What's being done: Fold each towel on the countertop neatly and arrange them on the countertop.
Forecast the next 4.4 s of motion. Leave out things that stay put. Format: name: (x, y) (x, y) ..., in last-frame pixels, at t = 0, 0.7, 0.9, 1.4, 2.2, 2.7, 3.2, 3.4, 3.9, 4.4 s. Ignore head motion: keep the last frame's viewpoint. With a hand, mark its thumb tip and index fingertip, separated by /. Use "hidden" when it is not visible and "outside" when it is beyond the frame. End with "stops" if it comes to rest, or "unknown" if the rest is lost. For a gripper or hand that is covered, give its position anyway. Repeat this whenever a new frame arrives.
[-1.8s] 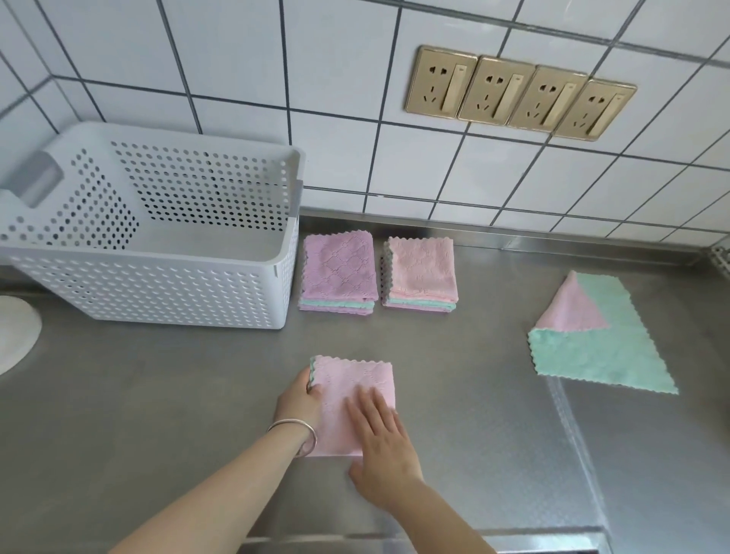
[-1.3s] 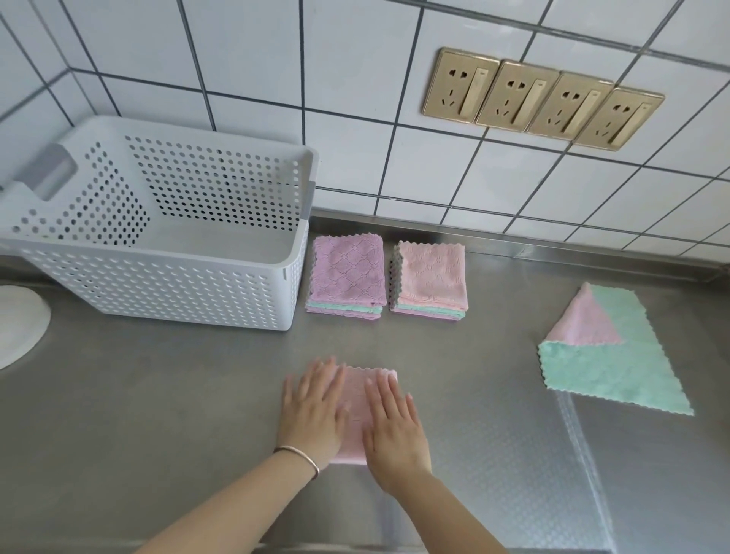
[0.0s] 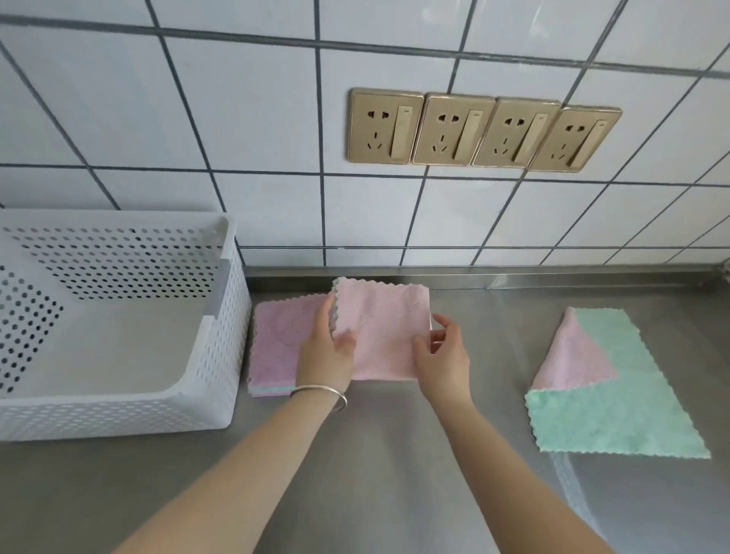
green and pink towel: (610, 388) (613, 383) (616, 389) (479, 506) outside (337, 546) (347, 541) (348, 536) (343, 513) (349, 541)
left hand: (350, 328)/(335, 292) (357, 356)/(352, 328) (364, 396)/(364, 364) (362, 516)/(381, 495) outside (241, 489)/(244, 500) outside outside outside (252, 531)/(252, 542)
right hand: (421, 335)/(435, 313) (515, 402)/(529, 393) (553, 423)/(549, 416) (376, 548)/(373, 523) outside outside/(400, 519) outside outside outside (449, 538)/(441, 535)

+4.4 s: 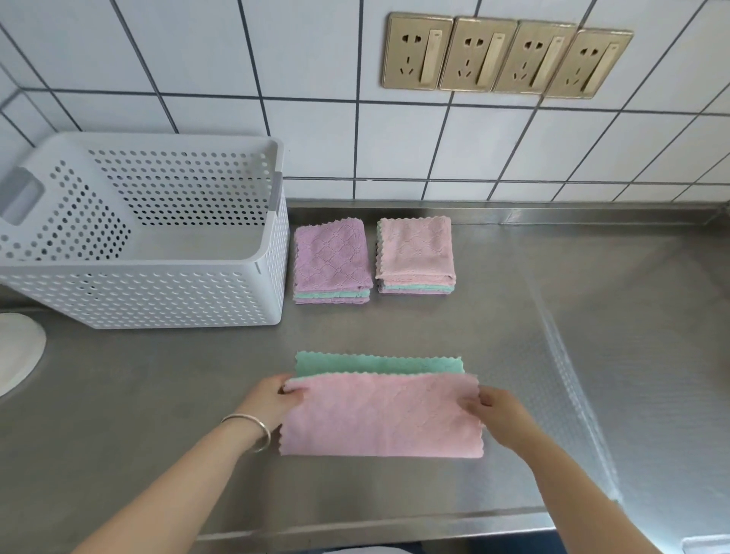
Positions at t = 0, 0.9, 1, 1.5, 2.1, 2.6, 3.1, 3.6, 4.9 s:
green and pink towel: (381, 409) (381, 395) (379, 396) (366, 396) (341, 394) (345, 396) (347, 395) (328, 394) (328, 397)
left hand: (305, 393)/(306, 400) (351, 394)/(349, 360) (380, 422)/(380, 386) (404, 366)/(397, 361) (316, 375)/(311, 365) (324, 372)/(317, 367) (326, 363)/(324, 374) (289, 371)/(285, 368) (299, 404)/(282, 414)
right hand: (464, 406)/(456, 406) (460, 398)/(470, 397) (457, 418)/(469, 414) (432, 412)/(432, 405) (348, 470)/(352, 397) (365, 471)/(352, 404) (355, 468)/(347, 406) (358, 477)/(341, 405) (367, 393)/(377, 379)

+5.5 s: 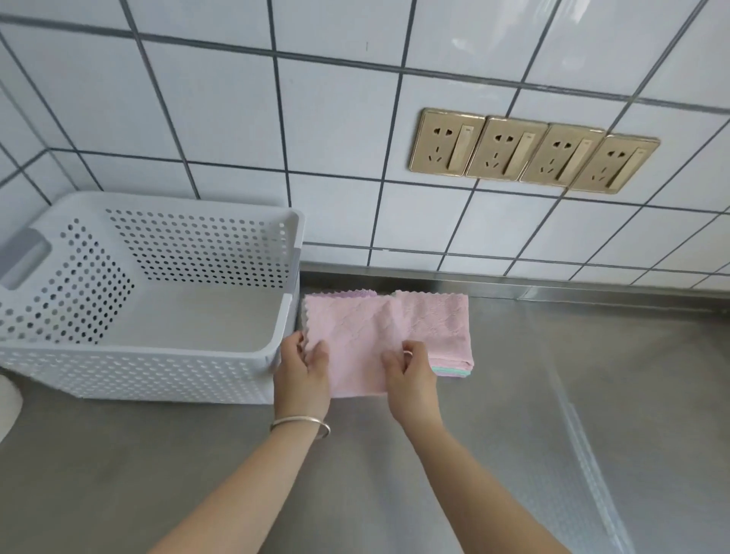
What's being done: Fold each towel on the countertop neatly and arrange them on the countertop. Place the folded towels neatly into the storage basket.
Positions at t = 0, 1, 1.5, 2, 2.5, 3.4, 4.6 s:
green and pink towel: (354, 344) (345, 330) (343, 334) (344, 448) (353, 480) (378, 419) (166, 300)
towel stack with purple layers: (348, 295) (348, 295) (355, 309) (359, 468) (368, 548) (323, 443) (139, 291)
left hand: (320, 344)/(307, 333) (345, 330)/(323, 307) (335, 336)/(299, 317) (334, 461)/(304, 440) (326, 498)/(297, 464) (321, 438)/(320, 417) (123, 300)/(122, 299)
right hand: (388, 351)/(394, 345) (354, 329)/(364, 301) (362, 331)/(381, 321) (366, 457)/(377, 432) (379, 493)/(376, 460) (395, 444)/(399, 429) (165, 312)/(180, 310)

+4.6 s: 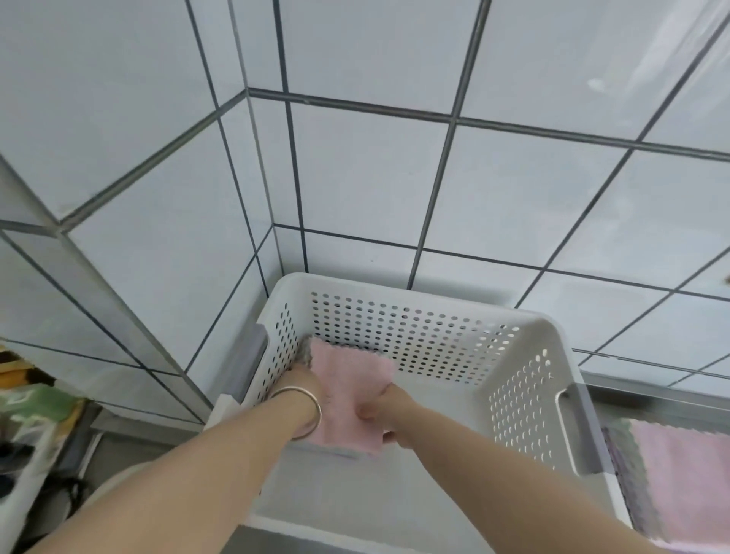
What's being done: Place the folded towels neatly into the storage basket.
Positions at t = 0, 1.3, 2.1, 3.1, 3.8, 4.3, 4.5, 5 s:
pink folded towel: (688, 480) (688, 480) (685, 484) (712, 477) (443, 347) (440, 413) (438, 414) (432, 418)
green and pink towel: (346, 393) (331, 416) (336, 394) stops
towel stack with purple layers: (344, 399) (330, 424) (335, 400) stops
pink-topped towel stack: (681, 484) (681, 484) (677, 489) (702, 478) (439, 349) (439, 416) (437, 418) (432, 423)
left hand: (313, 397)/(302, 390) (359, 373)/(355, 370) (707, 505)/(672, 451) outside/(688, 447) (418, 331)/(401, 331) (405, 392)/(403, 400) unknown
right hand: (356, 417)/(358, 406) (370, 393)/(369, 372) outside outside (511, 363)/(489, 366) (486, 406)/(486, 408) unknown

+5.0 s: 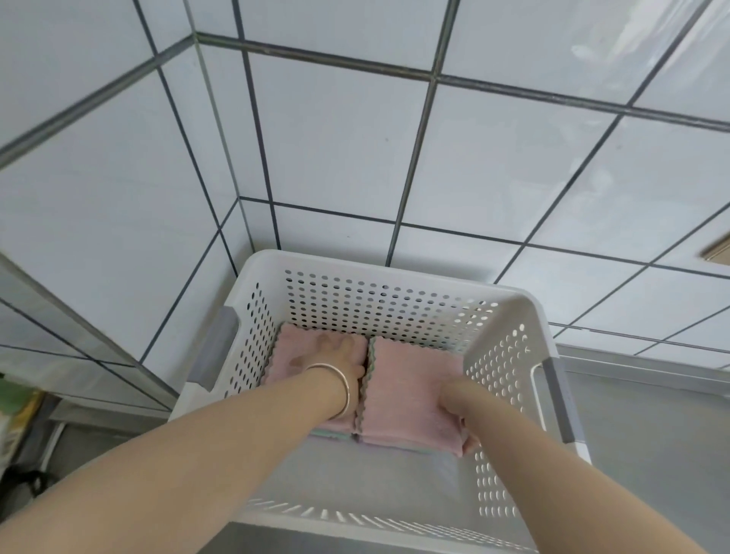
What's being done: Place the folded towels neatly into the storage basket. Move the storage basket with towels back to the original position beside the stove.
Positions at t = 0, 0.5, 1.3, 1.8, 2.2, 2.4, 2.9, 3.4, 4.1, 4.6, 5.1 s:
pink folded towel: (412, 393) (404, 391) (407, 395) (424, 406) stops
pink-topped towel stack: (412, 397) (404, 396) (407, 398) (422, 409) stops
white perforated storage basket: (379, 400) (379, 400) (379, 400) (376, 412) (392, 443) (455, 513) outside outside hidden hidden hidden
left hand: (343, 397)/(356, 360) (344, 386)/(354, 340) (348, 415)/(352, 354) (268, 353)/(249, 309) (277, 364)/(247, 371) (295, 397)/(270, 419) (391, 528)/(394, 524) outside unknown
right hand: (454, 402)/(456, 398) (441, 400)/(437, 400) (374, 397)/(378, 356) (534, 371)/(558, 338) (577, 409)/(559, 404) (687, 489)/(689, 487) outside unknown

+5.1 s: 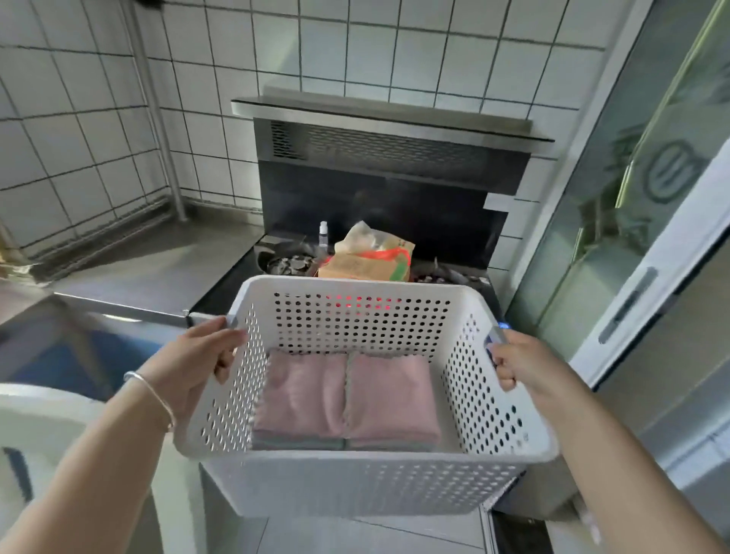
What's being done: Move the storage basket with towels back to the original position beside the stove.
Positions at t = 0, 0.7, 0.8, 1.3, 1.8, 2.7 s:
white perforated storage basket: (363, 394) (197, 267) (186, 259) (143, 241) (133, 243) (153, 219)
left hand: (243, 333)/(241, 339) (84, 235)/(90, 241) (72, 234)/(79, 237) (39, 234)/(36, 228) (44, 243)/(27, 241) (97, 229)/(87, 234)
right hand: (493, 356)/(480, 346) (279, 216)/(270, 215) (261, 209)/(253, 208) (199, 199)/(192, 197) (175, 201)/(172, 202) (182, 203)/(188, 213)

